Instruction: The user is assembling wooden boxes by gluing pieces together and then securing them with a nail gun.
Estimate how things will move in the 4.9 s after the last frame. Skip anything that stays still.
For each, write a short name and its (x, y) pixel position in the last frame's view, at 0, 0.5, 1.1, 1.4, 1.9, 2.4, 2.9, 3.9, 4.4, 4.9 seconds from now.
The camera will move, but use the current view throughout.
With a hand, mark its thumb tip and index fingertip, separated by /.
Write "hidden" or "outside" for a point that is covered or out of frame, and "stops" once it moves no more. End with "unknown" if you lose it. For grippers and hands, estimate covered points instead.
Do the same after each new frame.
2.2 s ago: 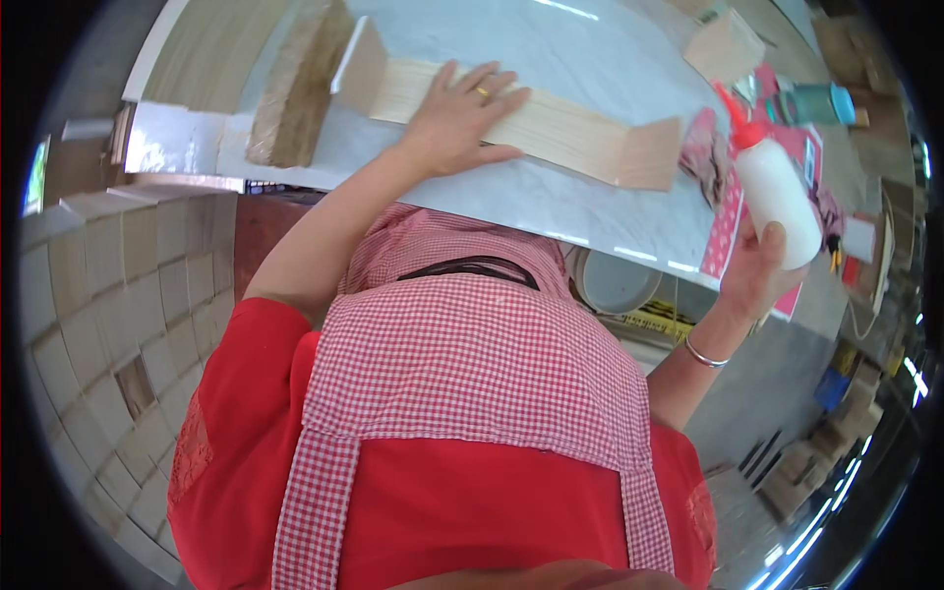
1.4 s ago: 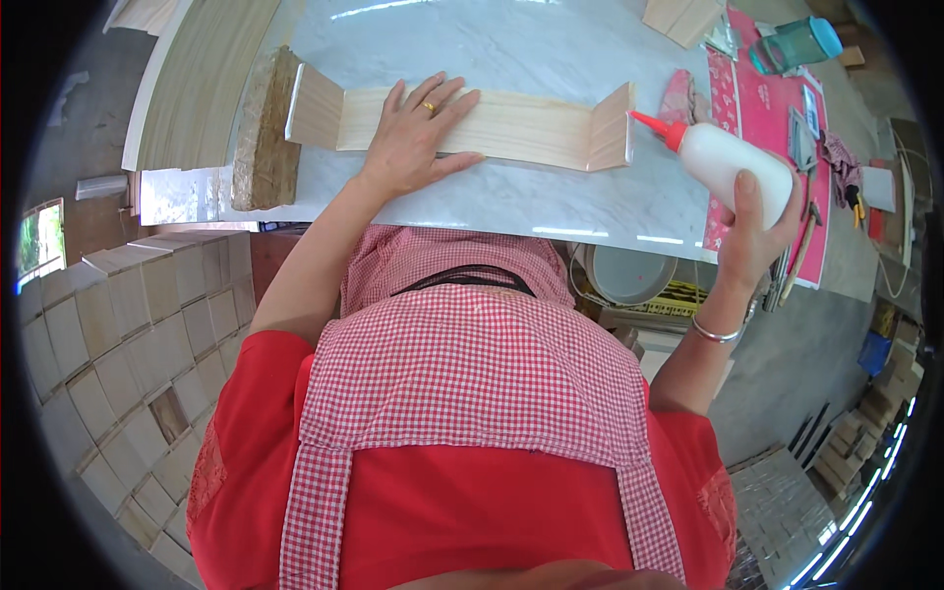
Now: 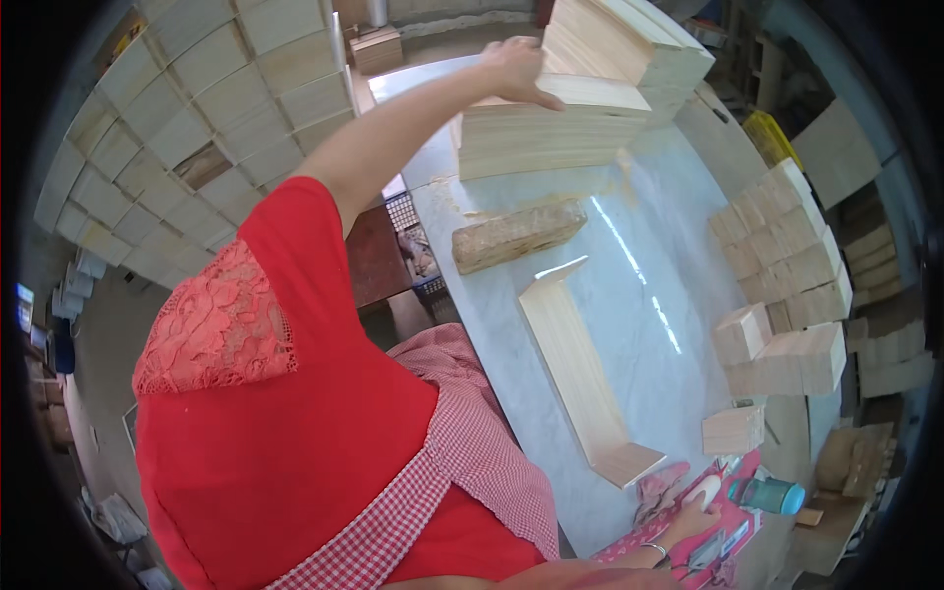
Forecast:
long light wooden plank: (568, 91) (619, 108) (652, 352) (631, 351) (619, 359) (612, 372) (606, 367) (610, 374) (608, 374) (615, 383)
left hand: (561, 110)/(538, 64) (575, 107)/(579, 68) (605, 337)/(652, 324) (622, 466)/(698, 436) (616, 446)/(683, 425) (606, 452)/(665, 427) (602, 457)/(660, 425) stops
right hand: (703, 494)/(709, 507) (711, 497)/(721, 494) (679, 470)/(672, 452) (665, 469)/(663, 451) (618, 496)/(655, 484) (581, 450)/(646, 427) (582, 451)/(646, 429) (596, 497)/(633, 487) (646, 490)/(655, 488) (584, 475)/(622, 469)

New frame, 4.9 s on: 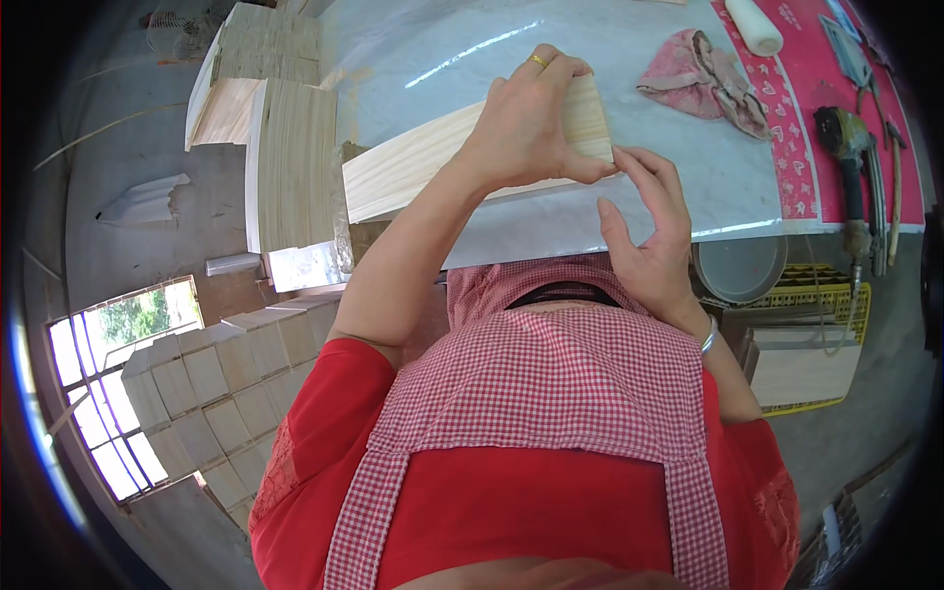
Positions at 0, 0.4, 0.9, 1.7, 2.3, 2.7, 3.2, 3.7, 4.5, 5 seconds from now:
wooden box frame: (509, 192) (509, 192) (509, 192) (509, 192) (509, 192) (509, 192) (509, 192) (509, 192) (509, 192) (599, 193)
long light wooden plank: (478, 145) (476, 145) (475, 146) (480, 133) (475, 122) (475, 126) (481, 131) (482, 133) (479, 142) (609, 123)
pneumatic nail gun: (848, 159) (848, 159) (848, 159) (853, 141) (780, 109) (734, 105) (727, 97) (698, 21) (770, 40) (813, 67)
left hand: (604, 170)/(581, 73) (600, 165)/(578, 73) (597, 166)/(576, 75) (618, 156)/(593, 67) (624, 160)/(594, 71) (619, 161)/(591, 70) (623, 165)/(592, 73) (628, 161)/(573, 79) (559, 229)/(544, 198) (615, 226)/(609, 175)
right hand: (609, 206)/(618, 149) (608, 199)/(619, 145) (601, 216)/(620, 137) (848, 174)/(870, 148) (780, 166)/(790, 104) (737, 167)/(746, 99) (738, 159)/(738, 98) (707, 69)/(704, 17) (775, 91)/(771, 39) (816, 138)/(826, 92)

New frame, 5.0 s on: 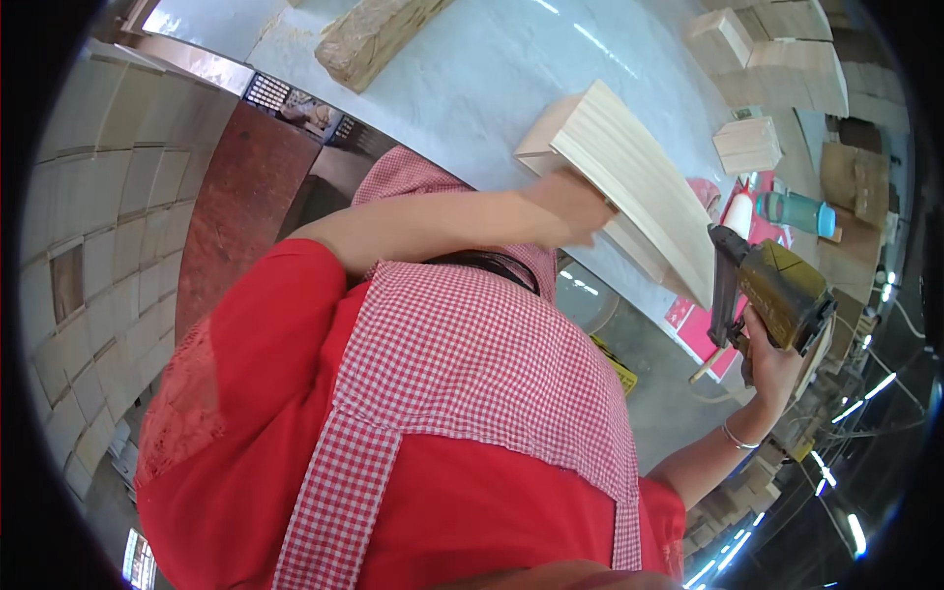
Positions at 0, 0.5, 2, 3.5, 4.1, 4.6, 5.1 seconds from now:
wooden box frame: (619, 224) (606, 211) (614, 202) (610, 214) (611, 217) (598, 164) (589, 143)
long light wooden plank: (646, 184) (645, 185) (650, 198) (657, 216) (658, 223) (637, 117) (624, 108)
pneumatic nail gun: (770, 291) (771, 239) (724, 145) (719, 186) (700, 182) (783, 296) (717, 294)
left hand: (582, 242)/(607, 206) (585, 80)/(591, 96) (568, 180)/(614, 96) (573, 160)/(595, 90) (570, 149)/(589, 89) (513, 91)/(506, 76) (509, 53)/(481, 52)
right hand: (746, 315)/(763, 302) (748, 277)/(777, 246) (719, 203)/(734, 168) (707, 254)/(729, 211) (700, 236)/(718, 201) (764, 302)/(782, 291) (698, 314)/(720, 307)

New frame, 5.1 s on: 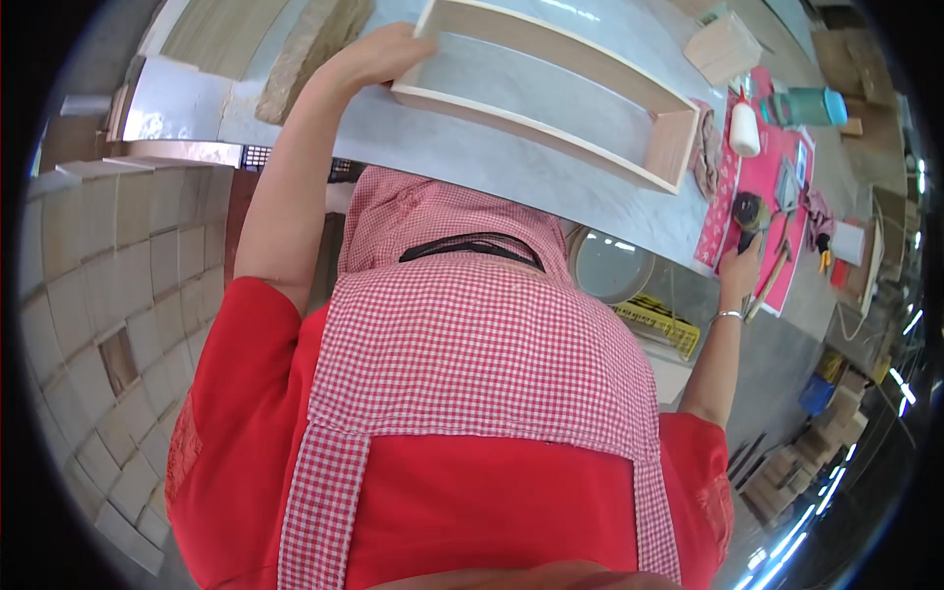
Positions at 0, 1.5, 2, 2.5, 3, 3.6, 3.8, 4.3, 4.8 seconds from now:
white glue bottle with red nozzle: (743, 127) (743, 127) (743, 127) (743, 127) (749, 125) (777, 137) (712, 96) (539, 71) (521, 63)
wooden box frame: (549, 100) (550, 95) (550, 120) (577, 57) (544, 83) stops
long light wooden plank: (568, 53) (555, 51) (560, 73) (580, 51) (535, 120) stops
left hand: (436, 46)/(418, 55) (338, 56)/(397, 62) (389, 4)/(428, 44) (331, 3)/(390, 2) (348, 84)/(345, 73) (494, 102)/(493, 103) (510, 121)/(507, 126) (517, 162)/(505, 156) (520, 178)/(506, 170)
right hand: (737, 247)/(758, 234) (725, 206)/(689, 170) (731, 152)/(688, 129) (759, 167)/(716, 132) (737, 130)/(760, 140) (771, 139)/(784, 152) (719, 102)/(742, 107) (546, 75)/(581, 41) (522, 58)/(559, 36)

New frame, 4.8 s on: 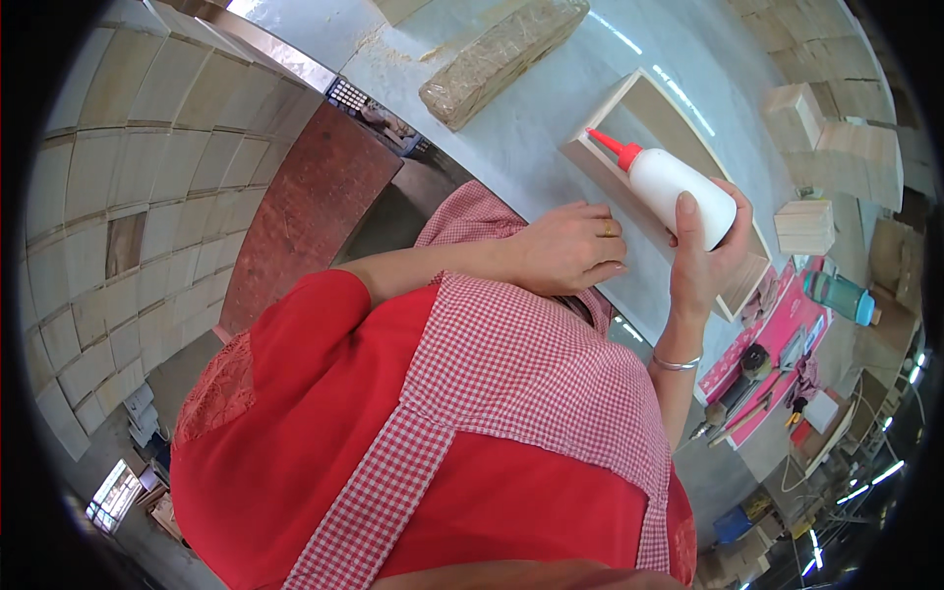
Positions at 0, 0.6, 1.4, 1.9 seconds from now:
white glue bottle with red nozzle: (676, 192) (707, 139) (753, 207) (775, 272)
right hand: (682, 193)/(712, 183) (715, 131)/(737, 141) (767, 201)/(777, 214) (788, 269)/(792, 280)

